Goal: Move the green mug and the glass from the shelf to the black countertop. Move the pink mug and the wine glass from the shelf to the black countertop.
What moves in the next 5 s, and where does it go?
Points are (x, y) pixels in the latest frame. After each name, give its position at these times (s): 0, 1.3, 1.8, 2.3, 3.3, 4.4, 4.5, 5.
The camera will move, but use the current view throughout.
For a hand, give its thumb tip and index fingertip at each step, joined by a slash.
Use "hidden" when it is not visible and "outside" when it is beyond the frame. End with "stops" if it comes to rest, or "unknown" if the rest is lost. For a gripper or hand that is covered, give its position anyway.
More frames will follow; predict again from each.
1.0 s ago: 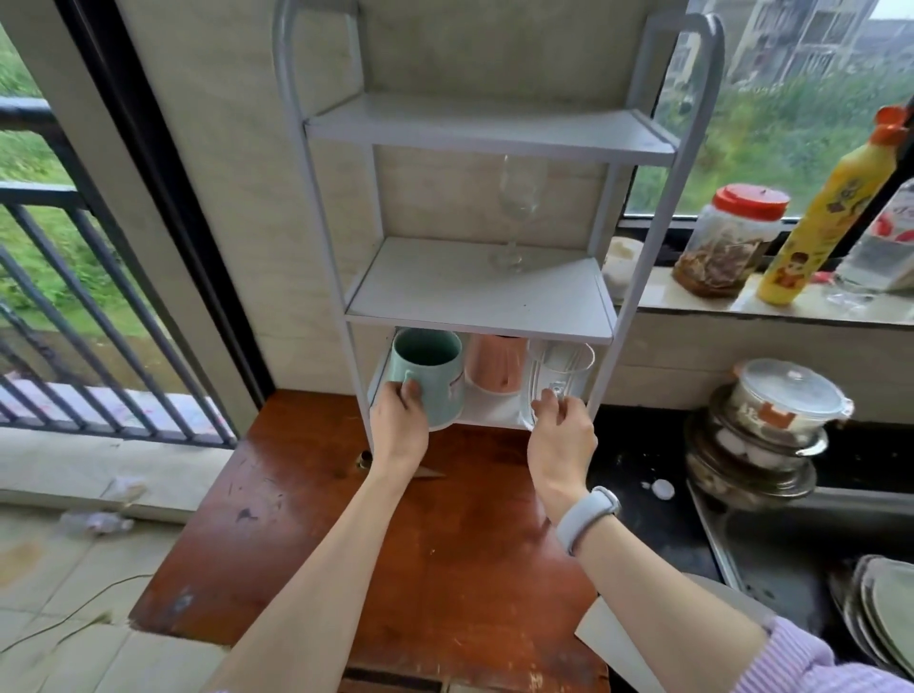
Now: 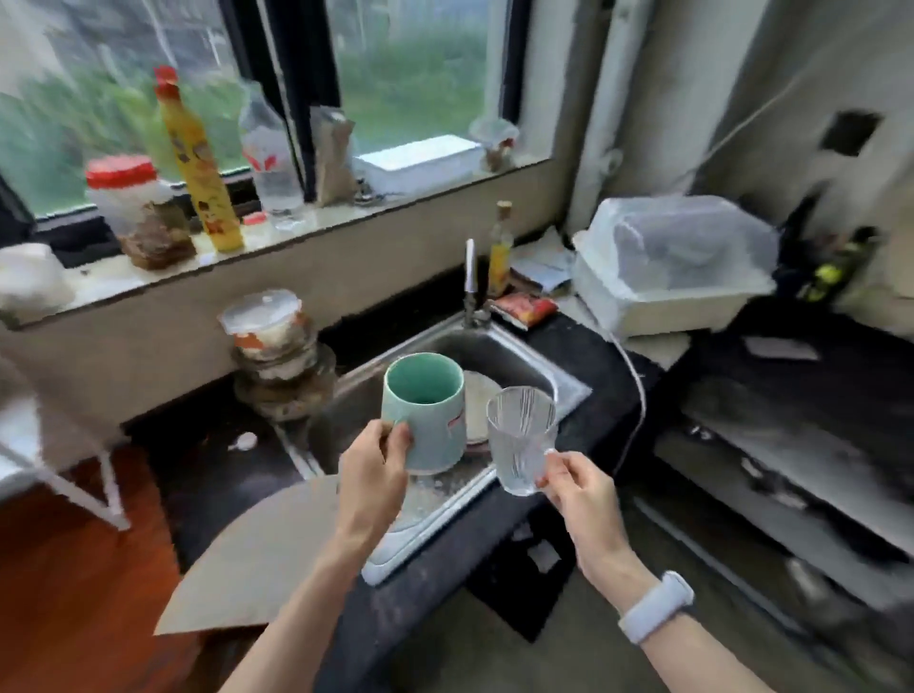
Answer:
green mug: (424, 413) outside outside outside outside stops
ribbed clear glass mug: (521, 439) outside outside outside outside stops
left hand: (403, 423)/(404, 445) outside outside outside outside outside outside outside
right hand: (544, 454)/(538, 482) outside outside outside outside (360, 652)/(314, 654) (206, 643)/(163, 639) outside

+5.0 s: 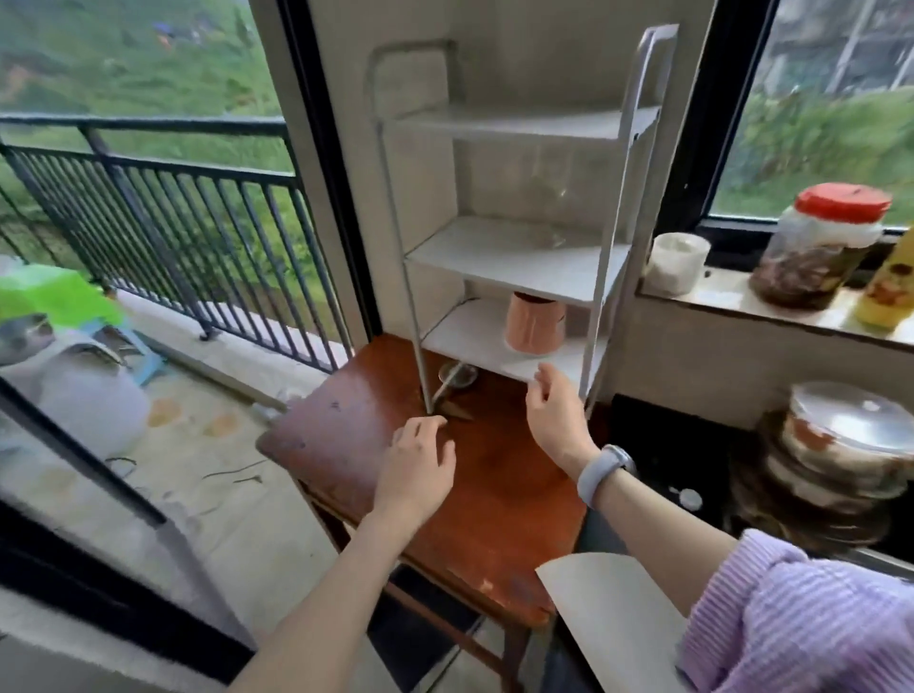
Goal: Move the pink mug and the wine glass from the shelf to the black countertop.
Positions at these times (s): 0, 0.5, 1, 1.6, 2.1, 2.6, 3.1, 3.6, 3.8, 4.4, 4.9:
pink mug: (536, 321) (523, 321) (518, 354) (571, 377) (601, 396) (623, 436) (837, 687) hidden hidden hidden hidden
clear wine glass: (551, 193) (551, 193) (551, 193) (551, 193) (552, 195) (521, 252) (700, 505) hidden hidden hidden hidden
left hand: (449, 438)/(444, 417) (478, 395)/(483, 351) (468, 373)/(473, 352) (532, 227)/(515, 211) (575, 189)/(538, 177) (545, 258)/(508, 228) (730, 532)/(695, 461) unknown
right hand: (532, 382)/(537, 365) (529, 309)/(524, 324) (537, 344)/(526, 366) (587, 336)/(594, 356) (613, 357)/(619, 377) (639, 403)/(650, 422) outside unknown

